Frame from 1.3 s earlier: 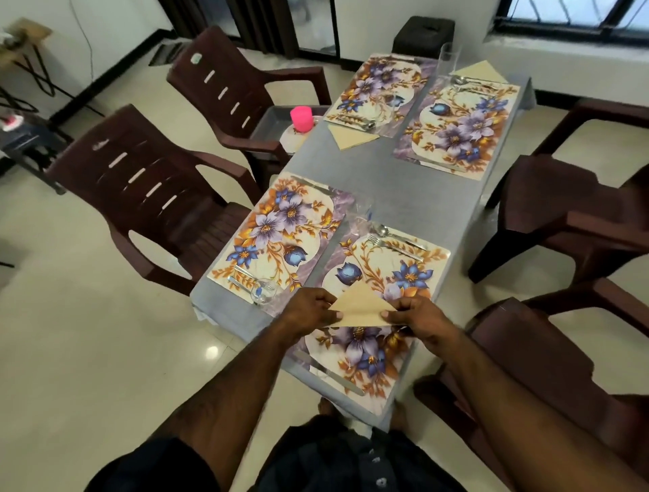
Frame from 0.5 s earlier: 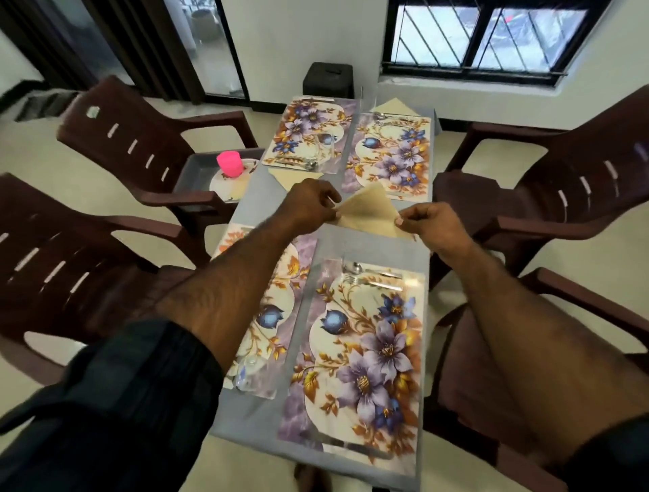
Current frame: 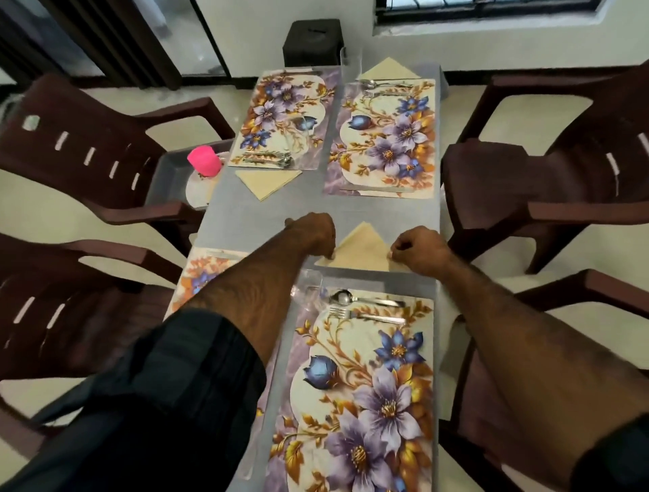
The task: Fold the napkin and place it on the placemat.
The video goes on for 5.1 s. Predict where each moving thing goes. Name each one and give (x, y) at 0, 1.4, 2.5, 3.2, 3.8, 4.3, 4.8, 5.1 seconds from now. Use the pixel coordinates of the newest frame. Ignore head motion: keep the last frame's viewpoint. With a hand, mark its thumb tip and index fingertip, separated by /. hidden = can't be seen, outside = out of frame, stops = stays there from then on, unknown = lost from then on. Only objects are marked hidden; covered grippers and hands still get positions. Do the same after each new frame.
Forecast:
beige paper napkin: (362, 252) (361, 270) stops
left hand: (334, 257)/(326, 241) (301, 489)/(292, 455) outside outside outside outside outside (1, 90)/outside
right hand: (390, 254)/(393, 255) (358, 424)/(366, 426) outside outside outside outside outside (32, 98)/(27, 98)

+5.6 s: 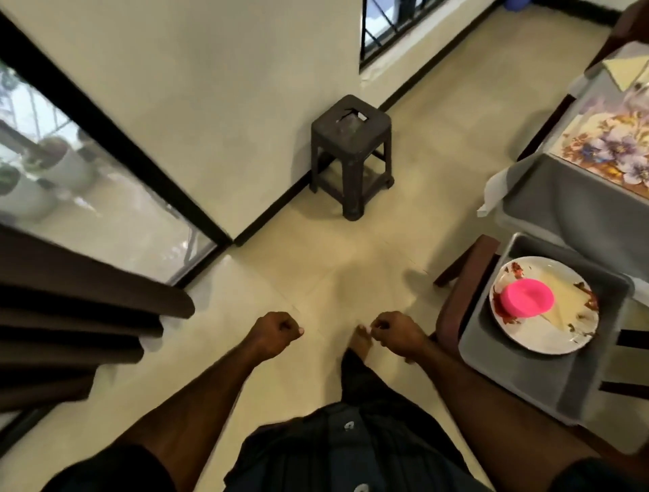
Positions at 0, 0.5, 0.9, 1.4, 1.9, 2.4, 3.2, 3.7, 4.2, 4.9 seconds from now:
beige paper napkin: (565, 300) (565, 300) (565, 300) (565, 300) (557, 306) outside (642, 144) (641, 145) outside outside
left hand: (303, 332)/(295, 337) (356, 200)/(353, 199) (484, 194)/(483, 184) (565, 269)/(570, 267) (559, 303)/(572, 290) outside (646, 113)/outside (625, 126)/(644, 127) outside (617, 138)/outside
right hand: (370, 333)/(375, 337) (466, 229)/(469, 238) (508, 275)/(501, 281) (547, 312)/(549, 309) (547, 326)/(547, 325) outside (638, 158)/(648, 174) (641, 157)/outside outside (632, 138)/outside

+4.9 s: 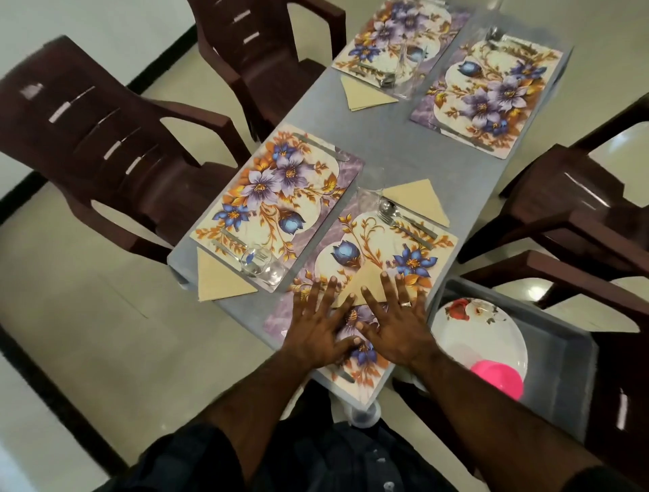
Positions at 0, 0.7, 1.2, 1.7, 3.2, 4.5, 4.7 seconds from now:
beige paper napkin: (365, 287) (367, 277) (365, 280) (372, 288) (364, 290) (371, 290) (374, 297)
left hand: (357, 336)/(349, 294) (354, 316)/(340, 283) (350, 293)/(341, 289) (356, 326)/(352, 292) (356, 336)/(337, 289) (357, 310)/(357, 309) (353, 294)/(353, 292)
right hand: (360, 324)/(368, 285) (394, 306)/(404, 277) (379, 291)/(390, 286) (375, 323)/(379, 287) (381, 324)/(381, 304) (395, 317)/(392, 281) (392, 284)/(391, 276)

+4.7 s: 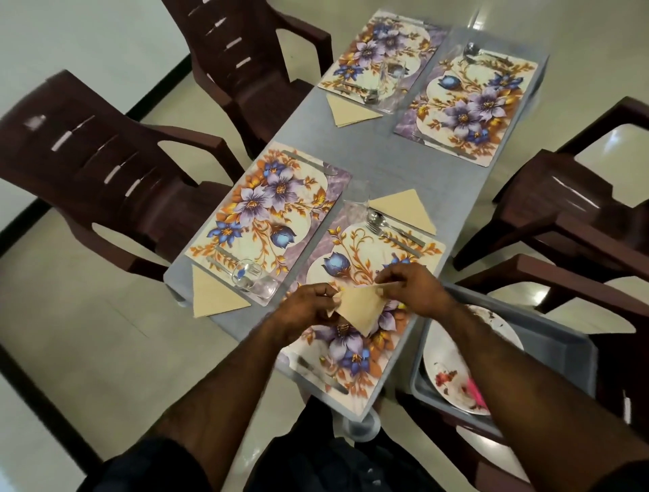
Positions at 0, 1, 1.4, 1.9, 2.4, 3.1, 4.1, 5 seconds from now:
beige paper napkin: (361, 306) (362, 307) (361, 302) (361, 313) (352, 327) outside outside outside
left hand: (341, 304)/(341, 302) (359, 352)/(333, 294) (346, 310)/(327, 286) (338, 315)/(340, 308) (328, 327)/(325, 322) (525, 470)/outside outside outside
right hand: (380, 293)/(378, 285) (370, 322)/(377, 286) (393, 296)/(401, 271) (377, 309)/(380, 276) (378, 323)/(383, 320) outside outside outside

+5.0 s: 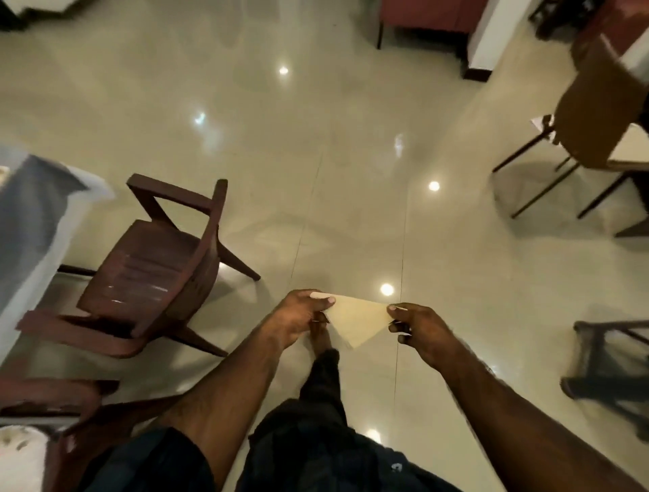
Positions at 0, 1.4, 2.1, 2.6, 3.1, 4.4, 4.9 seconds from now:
beige paper napkin: (355, 317) (177, 88) outside outside outside hidden hidden
left hand: (334, 303)/(331, 304) (146, 68)/(146, 70) (1, 116)/(3, 117) outside outside (245, 118)/(248, 114) (360, 173)/(361, 170)
right hand: (390, 312)/(385, 314) (174, 54)/(171, 56) outside outside outside (220, 137)/(214, 139) (329, 207)/(328, 220)

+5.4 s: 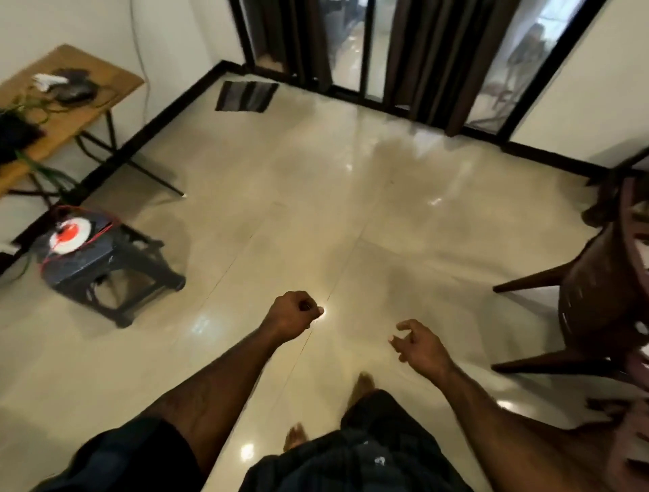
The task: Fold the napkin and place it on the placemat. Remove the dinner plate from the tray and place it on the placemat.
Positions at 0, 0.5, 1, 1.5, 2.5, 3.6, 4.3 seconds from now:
pink plastic bowl: outside outside outside outside outside (602, 320) (608, 326)
left hand: (322, 309)/(314, 314) (406, 175)/(399, 179) (504, 111)/(498, 110) (642, 105)/(635, 104) outside outside outside
right hand: (388, 338)/(395, 333) (459, 195)/(466, 196) (542, 143)/(547, 147) outside outside (612, 312)/(589, 312) (638, 306)/(630, 310)

